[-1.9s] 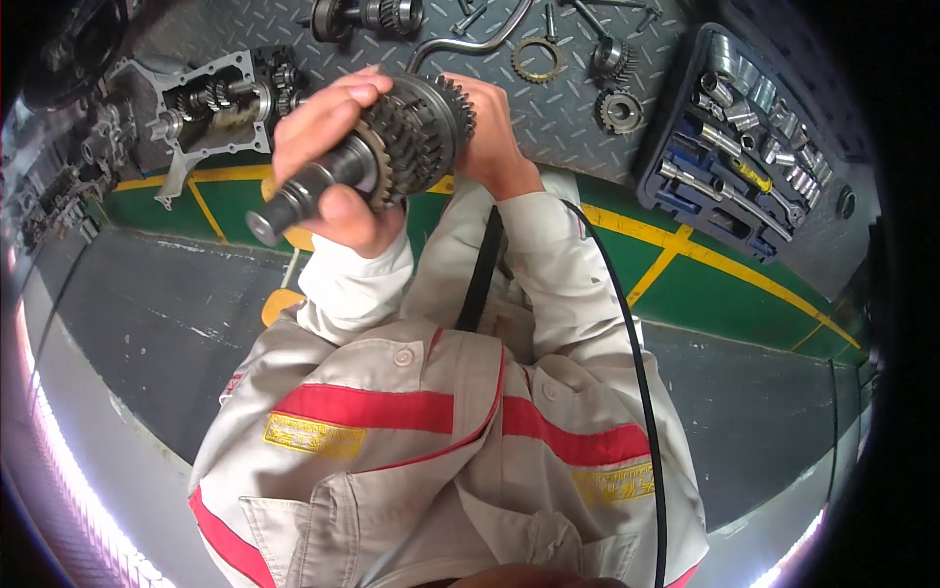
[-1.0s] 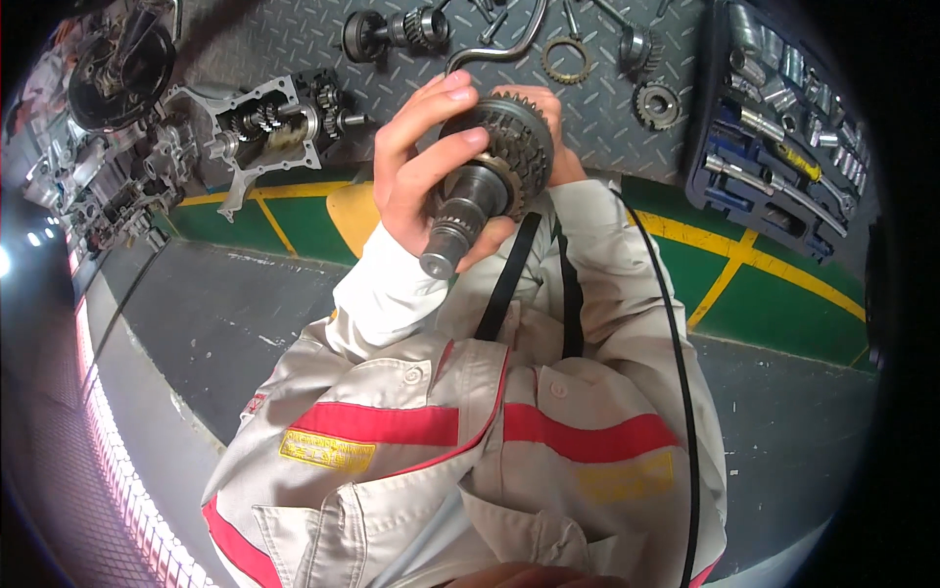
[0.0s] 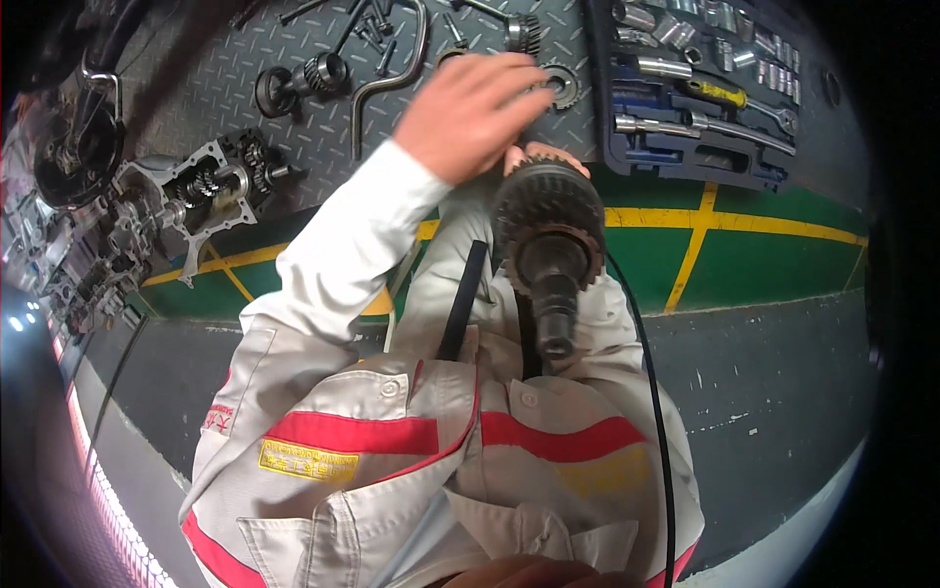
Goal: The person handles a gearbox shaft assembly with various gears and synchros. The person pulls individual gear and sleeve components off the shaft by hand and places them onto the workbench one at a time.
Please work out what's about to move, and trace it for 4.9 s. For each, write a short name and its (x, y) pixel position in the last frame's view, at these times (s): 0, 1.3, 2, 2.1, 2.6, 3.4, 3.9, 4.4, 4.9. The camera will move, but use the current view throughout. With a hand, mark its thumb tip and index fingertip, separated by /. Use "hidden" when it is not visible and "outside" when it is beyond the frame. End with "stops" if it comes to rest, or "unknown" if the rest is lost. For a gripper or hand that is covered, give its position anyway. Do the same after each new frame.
gearbox main shaft with gears: (549, 243) (487, 160) (473, 162) (472, 162) (466, 163) (470, 185) (468, 194) (468, 186) (461, 184)
splined synchro hub: (560, 87) (554, 219) (532, 213) (539, 213) (378, 426) (424, 131) (430, 100) stops
dark helical gear: (523, 34) (523, 34) (523, 34) (523, 34) (523, 34) (525, 46) (354, 47) (542, 274) (491, 233)
left hand: (506, 112)/(537, 87) (528, 264)/(559, 127) (520, 261)/(529, 137) (523, 257)/(539, 140) (438, 364)/(254, 208) (508, 62)/(546, 13) (391, 80)/(283, 6) (539, 321)/(493, 207) (502, 278)/(442, 203)
right hand: (503, 146)/(529, 177) (483, 127)/(491, 118) (481, 135)/(486, 120) (480, 134)/(487, 118) (483, 138)/(489, 115) (478, 142)/(482, 116) (476, 142)/(477, 114) (480, 140)/(484, 118) (479, 141)/(485, 122)

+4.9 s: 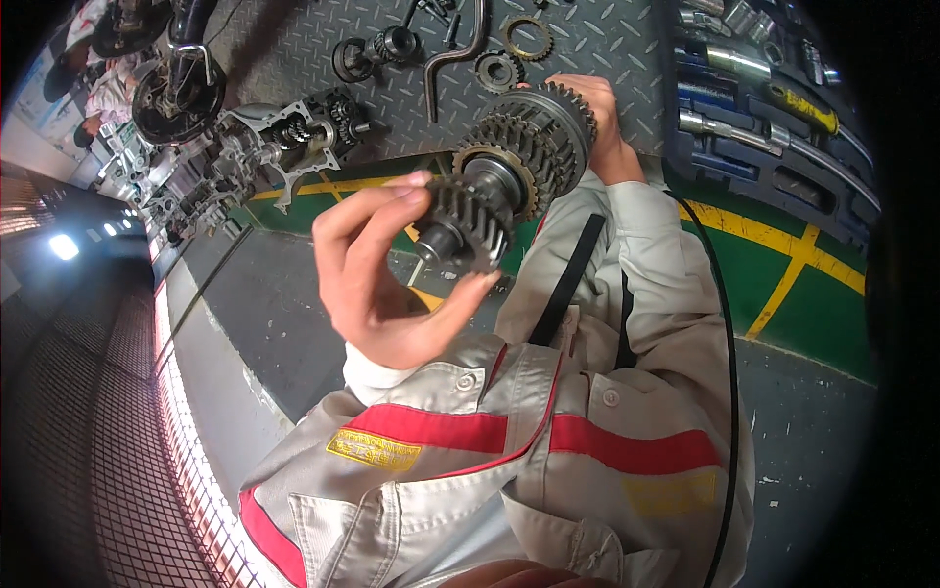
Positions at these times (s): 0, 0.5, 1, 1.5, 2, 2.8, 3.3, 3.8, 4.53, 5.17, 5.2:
gearbox main shaft with gears: (514, 159) (506, 160) (505, 164) (526, 174) (549, 182) (583, 188) (587, 187) (570, 184) (518, 172) (511, 167) (509, 165)
dark helical gear: (464, 223) (467, 205) (481, 209) (505, 215) (340, 167) (453, 110) (465, 111) (377, 135) (426, 248) (454, 199) (452, 197)
left hand: (488, 262)/(414, 196) (490, 248)/(431, 170) (510, 276)/(440, 169) (531, 268)/(474, 180) (371, 187)/(304, 149) (540, 75)/(529, 24) (498, 120)/(453, 87) (345, 163)/(391, 106) (506, 282)/(391, 266) (518, 224)/(376, 173) (521, 224)/(383, 167)
right hand: (536, 119)/(543, 101) (533, 118)/(538, 100) (534, 121)/(540, 98) (538, 119)/(534, 99) (537, 110)/(550, 106) (541, 98)/(575, 113) (537, 95)/(573, 112) (536, 95)/(575, 116) (540, 126)/(531, 103) (537, 127)/(539, 107) (536, 125)/(540, 106)

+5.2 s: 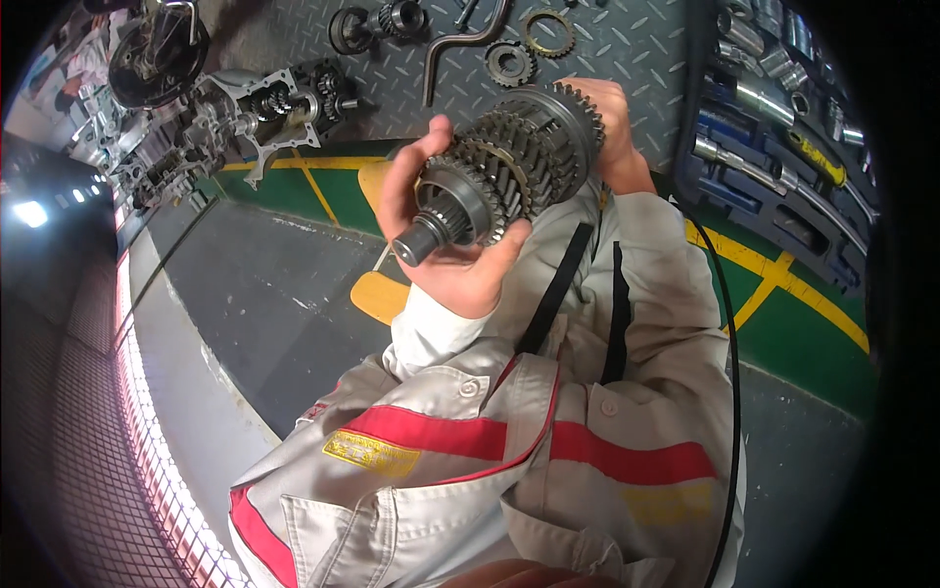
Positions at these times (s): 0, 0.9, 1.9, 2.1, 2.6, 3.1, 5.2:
gearbox main shaft with gears: (511, 162) (534, 184) (548, 179) (550, 182) (540, 171) stops
dark helical gear: (466, 196) (526, 211) (524, 219) (530, 222) (513, 207) stops
brass synchro ring: (548, 32) (548, 32) (548, 25) (506, 6) (508, 262) (521, 237) (502, 267)
left hand: (532, 232)/(385, 151) (587, 262)/(442, 79) (562, 60)/(562, 12) (532, 37)/outside (528, 310)/(505, 222) (549, 301)/(477, 175) (482, 323)/(408, 235)

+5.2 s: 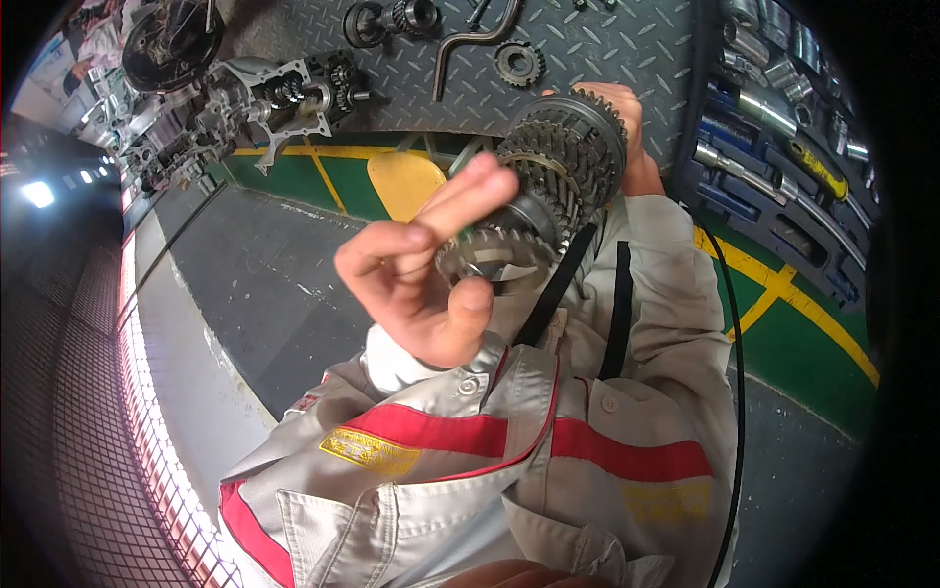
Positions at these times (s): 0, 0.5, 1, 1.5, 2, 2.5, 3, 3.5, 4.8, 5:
gearbox main shaft with gears: (546, 173) (544, 178) (569, 184) (578, 193) (572, 177) (549, 168) (535, 175) (542, 181) (638, 194) (650, 188)
splined synchro hub: (517, 62) (517, 62) (517, 62) (503, 71) (500, 291) (513, 253) (502, 244) (487, 246) (641, 249) (657, 241)
dark helical gear: (517, 209) (521, 212) (553, 216) (567, 224) (557, 199) (534, 195) (520, 198) (533, 206) (638, 214) (651, 202)
brass synchro ring: (495, 257) (509, 230) (545, 235) (561, 246) (550, 217) (524, 210) (509, 210) hidden hidden hidden
left hand: (476, 309)/(411, 226) (569, 298)/(505, 179) (385, 163)/(369, 97) (517, 93)/(500, 45) (539, 343)/(499, 253) (544, 269)/(516, 170) (549, 273)/(477, 175) (556, 272)/(487, 188) (377, 50)/outside (361, 47)/outside
right hand: (560, 128)/(565, 112) (558, 129)/(562, 112) (557, 112)/(581, 116) (561, 106)/(591, 117) (568, 125)/(574, 112) (563, 124)/(573, 113) (559, 131)/(568, 116) (558, 122)/(556, 105) (595, 97)/(616, 115) (605, 91)/(618, 90)

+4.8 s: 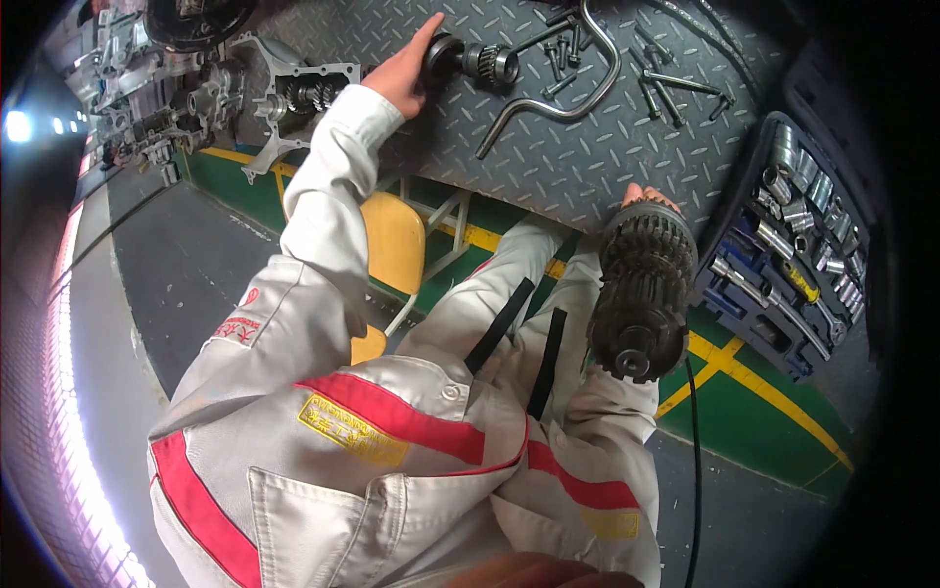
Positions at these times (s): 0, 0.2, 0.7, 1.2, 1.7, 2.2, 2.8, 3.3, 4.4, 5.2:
gearbox main shaft with gears: (643, 287) (649, 280) (648, 282) (638, 282) (608, 262) (612, 268) (596, 251) (586, 245) (566, 228) (596, 231)
splined synchro hub: (637, 335) (646, 328) (646, 330) (629, 324) (588, 301) (590, 304) (571, 286) (555, 272) (519, 244) (576, 253)
dark helical gear: (640, 304) (647, 293) (647, 289) (636, 288) (603, 267) (605, 272) (591, 253) (580, 245) (553, 233) hidden
short input shaft with gear: (482, 62) (483, 62) (487, 64) (503, 64) (498, 78) (518, 77) (585, 100) (539, 91) stops
steel synchro sleeve: (441, 57) (440, 57) (459, 69) (471, 62) (467, 76) (480, 79) hidden hidden (622, 146) (479, 69)
small needle roller bearing: hidden hidden hidden (536, 55) (536, 55) (536, 55) hidden hidden (599, 336) (568, 271)
left hand: (432, 84)/(444, 16) (409, 73)/(437, 21) (449, 76)/(449, 35) (438, 65)/(444, 36) (435, 77)/(438, 61) (470, 70)/(457, 53) (545, 71)/(524, 22) (534, 55)/(527, 30) (551, 332)/(582, 287) (474, 78)/(451, 37)
right hand: (624, 192)/(640, 213) (631, 187)/(640, 187) (616, 193)/(631, 197) (623, 187)/(631, 208) (607, 186)/(616, 186) (613, 184)/(627, 188) (622, 194)/(618, 188) (614, 206)/(625, 205) (603, 208)/(621, 203) (613, 197)/(620, 188)

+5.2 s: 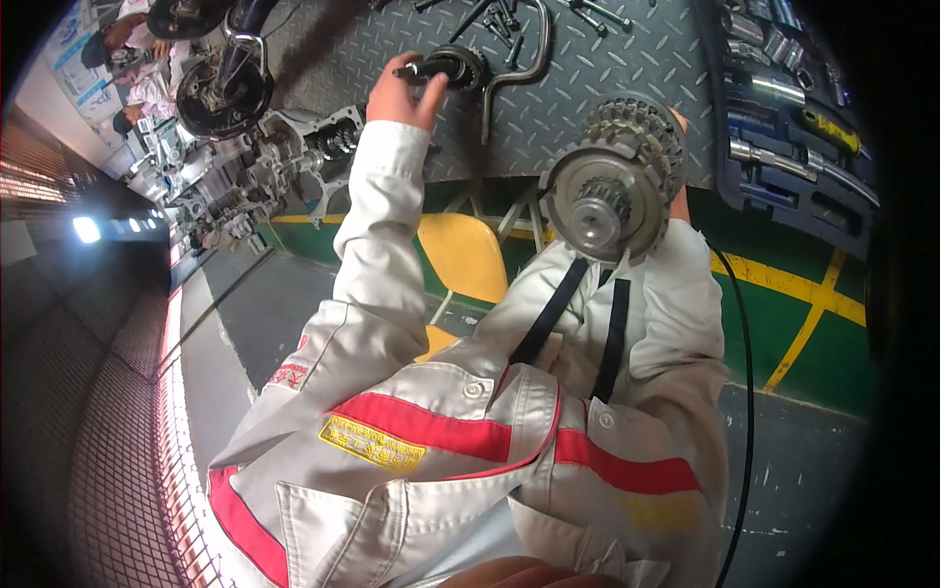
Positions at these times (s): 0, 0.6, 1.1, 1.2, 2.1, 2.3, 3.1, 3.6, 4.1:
gearbox main shaft with gears: (617, 173) (646, 170) (637, 168) (641, 165) (601, 162) (581, 155) (589, 153) (602, 173) (642, 155)
splined synchro hub: (604, 201) (646, 197) (634, 194) (638, 191) (567, 181) (531, 177) (535, 191) (574, 194) (637, 155)
dark helical gear: hidden hidden hidden hidden (594, 165) (569, 160) hidden hidden hidden
steel synchro sleeve: (455, 71) (461, 66) (462, 62) (463, 62) (474, 223) (499, 193) (537, 190) (605, 201) (661, 161)
small needle roller bearing: (595, 219) (642, 212) (628, 207) (632, 206) (547, 196) (497, 192) (518, 195) (564, 193) (640, 160)
left hand: (443, 79)/(412, 55) (429, 71)/(426, 50) (435, 63)/(436, 50) (437, 63)/(438, 50) (417, 175)/(439, 127) (439, 158)/(449, 102) (595, 233)/(528, 55) (635, 277)/(666, 43) (655, 302)/outside

